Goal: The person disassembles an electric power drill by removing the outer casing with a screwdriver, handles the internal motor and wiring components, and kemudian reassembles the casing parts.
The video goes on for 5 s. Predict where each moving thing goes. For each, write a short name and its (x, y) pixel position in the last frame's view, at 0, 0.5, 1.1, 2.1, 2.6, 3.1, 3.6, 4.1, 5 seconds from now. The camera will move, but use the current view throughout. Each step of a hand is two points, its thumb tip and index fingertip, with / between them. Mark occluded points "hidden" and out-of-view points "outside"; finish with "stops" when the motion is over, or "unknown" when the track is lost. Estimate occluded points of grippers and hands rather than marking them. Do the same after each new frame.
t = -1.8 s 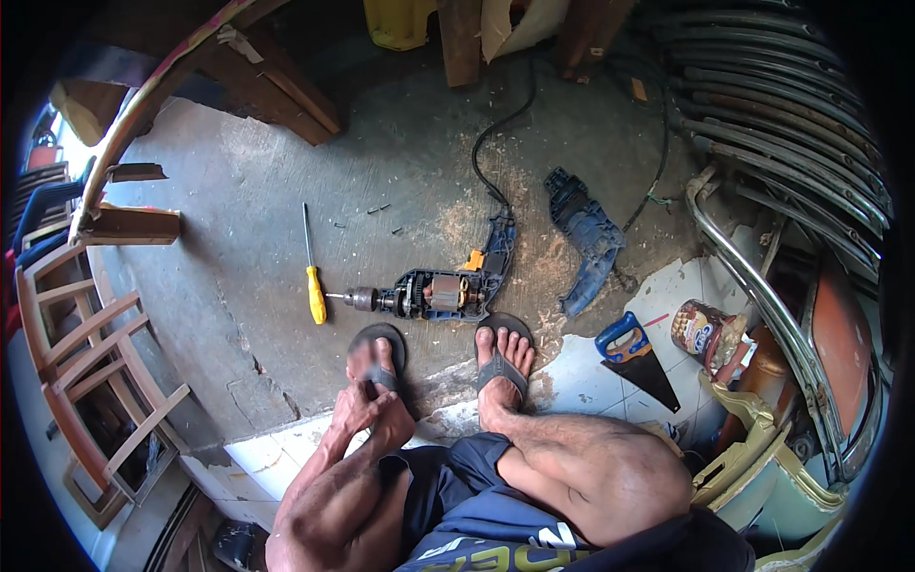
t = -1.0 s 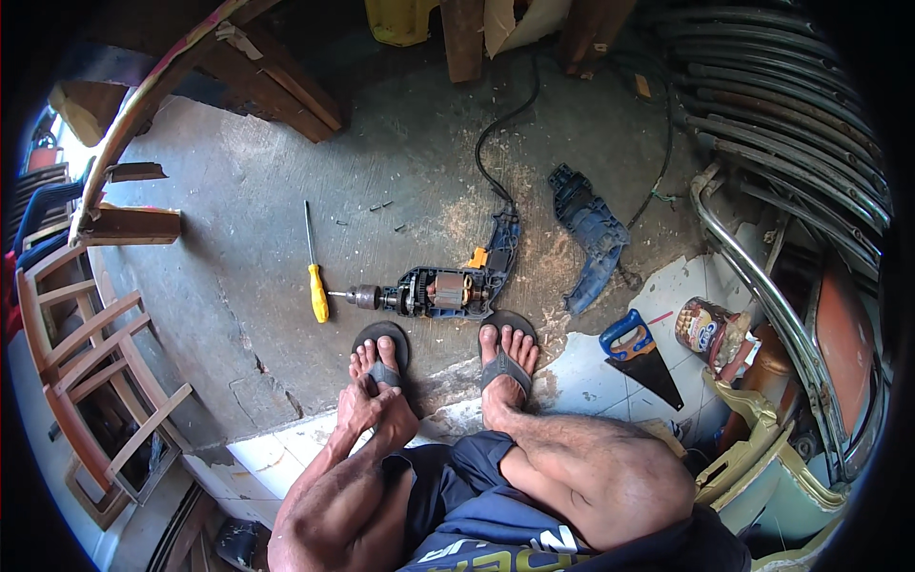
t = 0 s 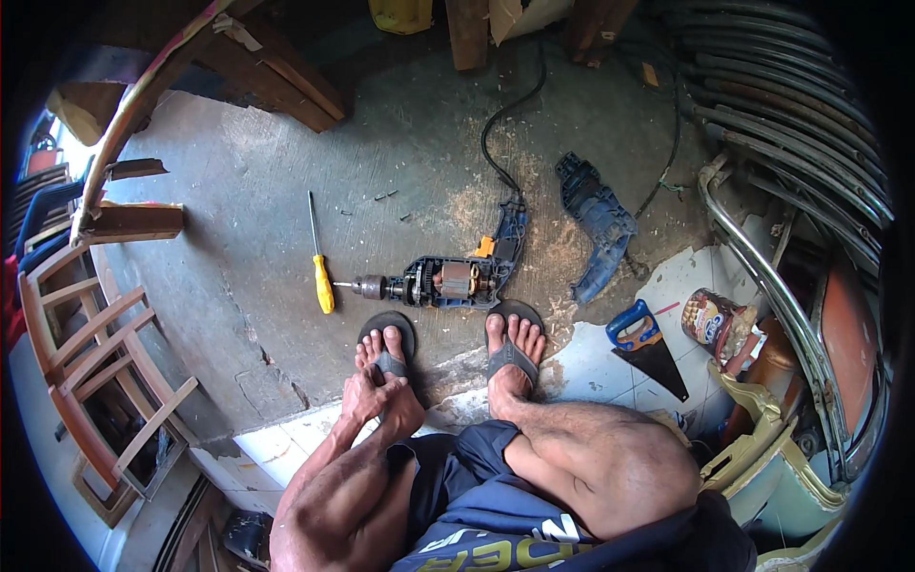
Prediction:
blue corded power drill body: (456, 280) (456, 280) (456, 280) (456, 280) (456, 280) (456, 280) (456, 280) (456, 280) (448, 298)
blue drill casing half: (602, 220) (602, 220) (602, 220) (603, 220) (595, 226) (603, 227) (600, 225) (449, 301) (464, 282)
left hand: (395, 372)/(383, 360) (402, 373)/(384, 361) (405, 380)/(381, 369) (404, 379)/(379, 377) (399, 380)/(374, 377) (399, 378)/(376, 377) (396, 373)/(377, 375) (379, 304)/(393, 312) (404, 304)/(386, 306)
right hand: (502, 344)/(500, 315) (502, 345)/(501, 315) (504, 345)/(504, 315) (622, 229)/(630, 219) (612, 241)/(614, 225) (627, 244)/(596, 216) (605, 243)/(587, 211) (492, 325)/(473, 316) (513, 282)/(506, 259)

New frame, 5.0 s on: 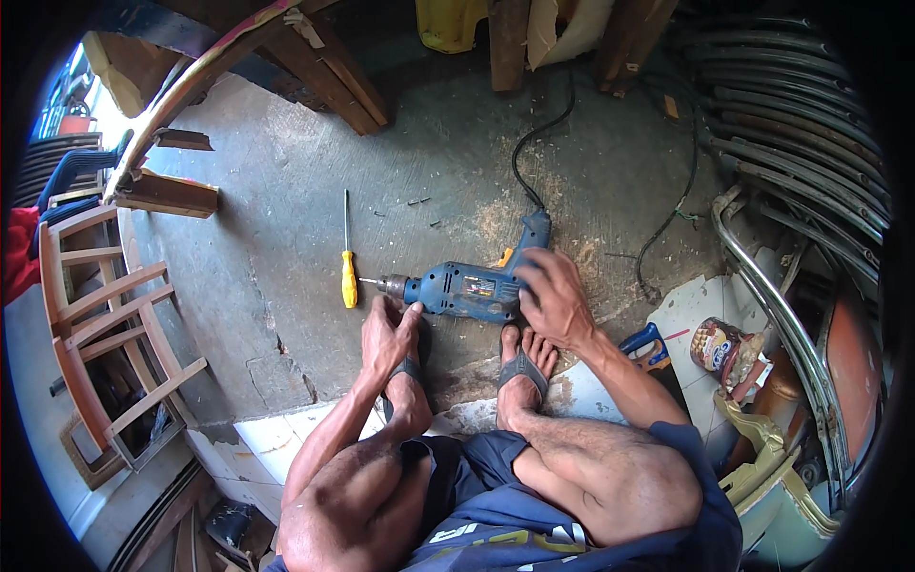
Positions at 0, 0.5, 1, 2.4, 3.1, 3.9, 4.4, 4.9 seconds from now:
blue corded power drill body: (469, 297) (482, 298) (475, 296) (432, 282) (445, 277) (457, 289) (492, 295) (496, 306)
left hand: (423, 308)/(405, 308) (454, 321)/(455, 259) (456, 322)/(450, 260) (433, 310)/(435, 318) (438, 297)/(442, 311) (427, 295)/(429, 307) (452, 299)/(436, 293) (528, 290)/(505, 270)
right hand: (530, 294)/(524, 271) (528, 276)/(546, 262) (529, 271)/(545, 256) (446, 321)/(449, 260) (465, 323)/(470, 262) (434, 302)/(421, 266) (549, 255)/(559, 248) (533, 262)/(524, 257)

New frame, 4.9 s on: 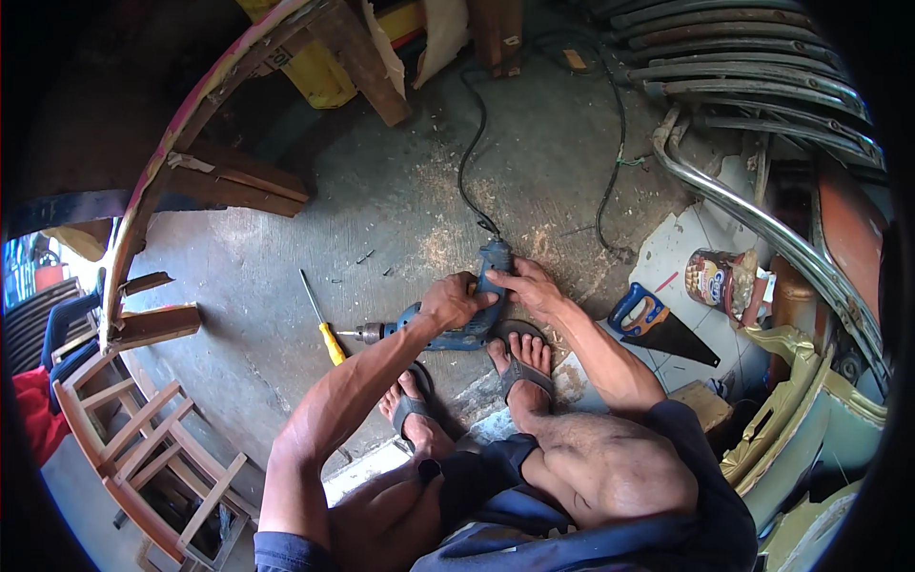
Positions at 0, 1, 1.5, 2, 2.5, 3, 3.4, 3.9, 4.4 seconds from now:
blue corded power drill body: (460, 335) (430, 332) (423, 344) (428, 356) (430, 354) (430, 354) (429, 353) (424, 348) (467, 326)
blue drill casing half: (469, 323) (457, 321) (456, 329) (484, 350) (490, 351) (491, 351) (491, 352) (484, 338) (483, 314)
left hand: (496, 300)/(472, 286) (506, 308)/(483, 292) (503, 326)/(478, 301) (493, 359)/(487, 331) (489, 365)/(487, 323) (488, 364)/(493, 325) (488, 364)/(493, 325) (493, 350)/(486, 308) (487, 324)/(468, 297)
right hand: (489, 273)/(484, 268) (508, 207)/(491, 247) (497, 270)/(487, 253) (499, 364)/(497, 312) (505, 371)/(496, 320) (506, 369)/(495, 321) (508, 370)/(499, 322) (501, 345)/(499, 298) (497, 283)/(500, 241)

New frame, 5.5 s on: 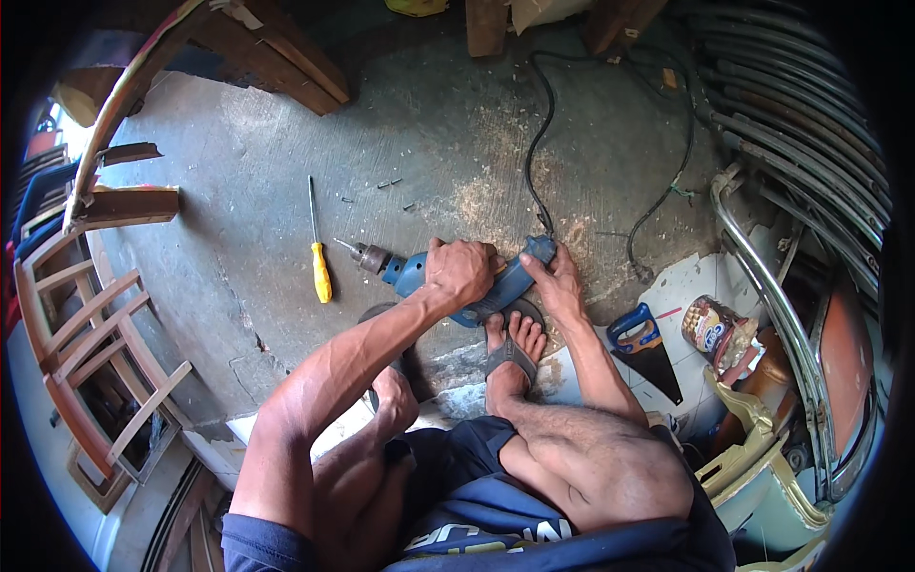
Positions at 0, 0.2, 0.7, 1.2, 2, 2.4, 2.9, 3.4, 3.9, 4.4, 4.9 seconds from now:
blue corded power drill body: (486, 300) (490, 300) (446, 284) (452, 279) (462, 290) (460, 290) (462, 288) (459, 281) (454, 280) (455, 281) (432, 303)
blue drill casing half: (497, 292) (499, 290) (482, 287) (489, 281) (491, 302) (489, 302) (491, 303) (488, 295) (487, 294) (488, 289) (446, 308)
left hand: (500, 263)/(485, 266) (496, 271)/(479, 259) (499, 296)/(467, 264) (507, 296)/(473, 254) (493, 325)/(478, 273) (494, 324)/(479, 272) (496, 324)/(481, 274) (490, 320)/(477, 268) (489, 321)/(476, 268) (494, 316)/(476, 268) (501, 315)/(493, 274)
right hand: (524, 255)/(535, 245) (522, 254)/(531, 245) (517, 220)/(567, 176) (500, 248)/(498, 243) (501, 278)/(492, 271) (501, 279)/(494, 272) (515, 270)/(506, 257) (512, 231)/(520, 205) (528, 232)/(541, 209) (526, 261)/(529, 252) (498, 315)/(503, 268)

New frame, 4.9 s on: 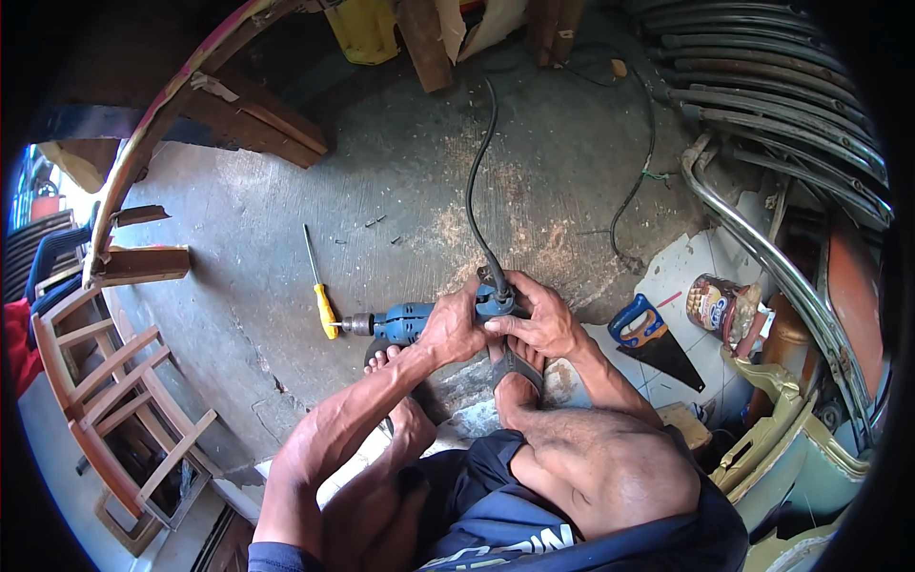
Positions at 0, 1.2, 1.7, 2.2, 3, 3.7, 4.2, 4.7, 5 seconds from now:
blue corded power drill body: (429, 323) (442, 325) (454, 325) (450, 320) (446, 313) (442, 319) (445, 321) (450, 315) (440, 313)
blue drill casing half: (443, 326) (443, 335) (454, 335) (448, 331) (445, 322) (444, 319) (458, 317) (472, 319) (461, 307)
left hand: (498, 327)/(485, 289) (515, 370)/(488, 317) (503, 389)/(479, 351) (502, 397)/(473, 361) (527, 332)/(506, 296) (532, 308)/(512, 281) (415, 339)/(413, 280) (459, 341)/(469, 289) (520, 320)/(497, 268)
right hand: (490, 325)/(489, 280) (510, 346)/(505, 332) (503, 370)/(501, 353) (503, 387)/(499, 370) (534, 289)/(523, 279) (534, 272)/(529, 270) (502, 313)/(488, 285) (513, 304)/(500, 285) (535, 279)/(526, 253)

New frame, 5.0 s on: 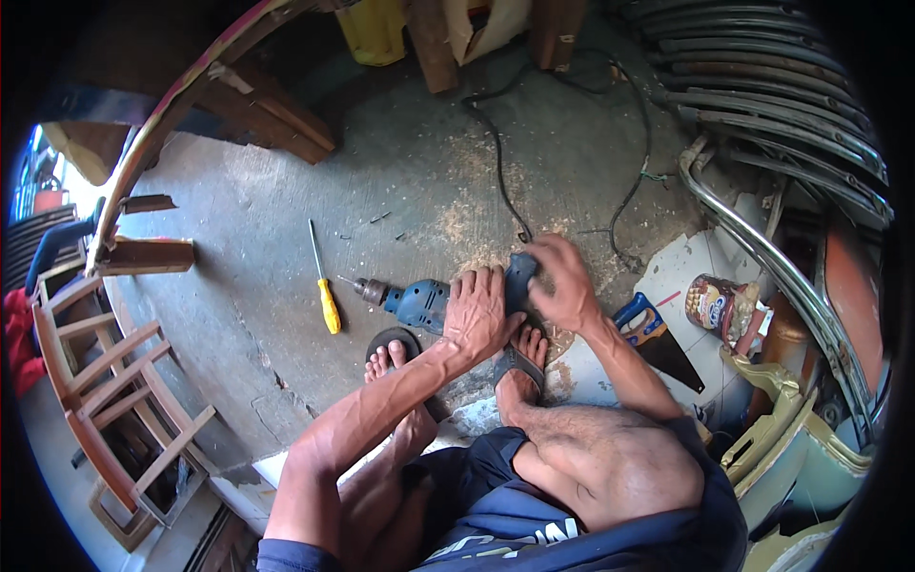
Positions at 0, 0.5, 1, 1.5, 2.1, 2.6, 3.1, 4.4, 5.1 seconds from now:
blue corded power drill body: (445, 307) (472, 319) (466, 303) (531, 306) (480, 303) (480, 303) (480, 303) (480, 303) (470, 305)
blue drill casing half: (465, 305) (456, 311) (458, 326) (466, 346) (454, 341) (486, 333) (509, 300) (493, 357) (415, 319)
left hand: (522, 318)/(500, 267) (528, 284)/(509, 259) (520, 302)/(503, 286) (503, 278)/(471, 258) (506, 336)/(492, 322) (543, 354)/(553, 336) (530, 371)/(545, 349) (449, 375)/(469, 384) (391, 367)/(392, 353)
right hand: (537, 278)/(529, 253) (528, 260)/(504, 261) (514, 234)/(487, 248) (522, 262)/(517, 256) (473, 352)/(466, 320) (515, 313)/(479, 279) (515, 292)/(513, 276) (537, 355)/(539, 317) (508, 292)/(513, 273)

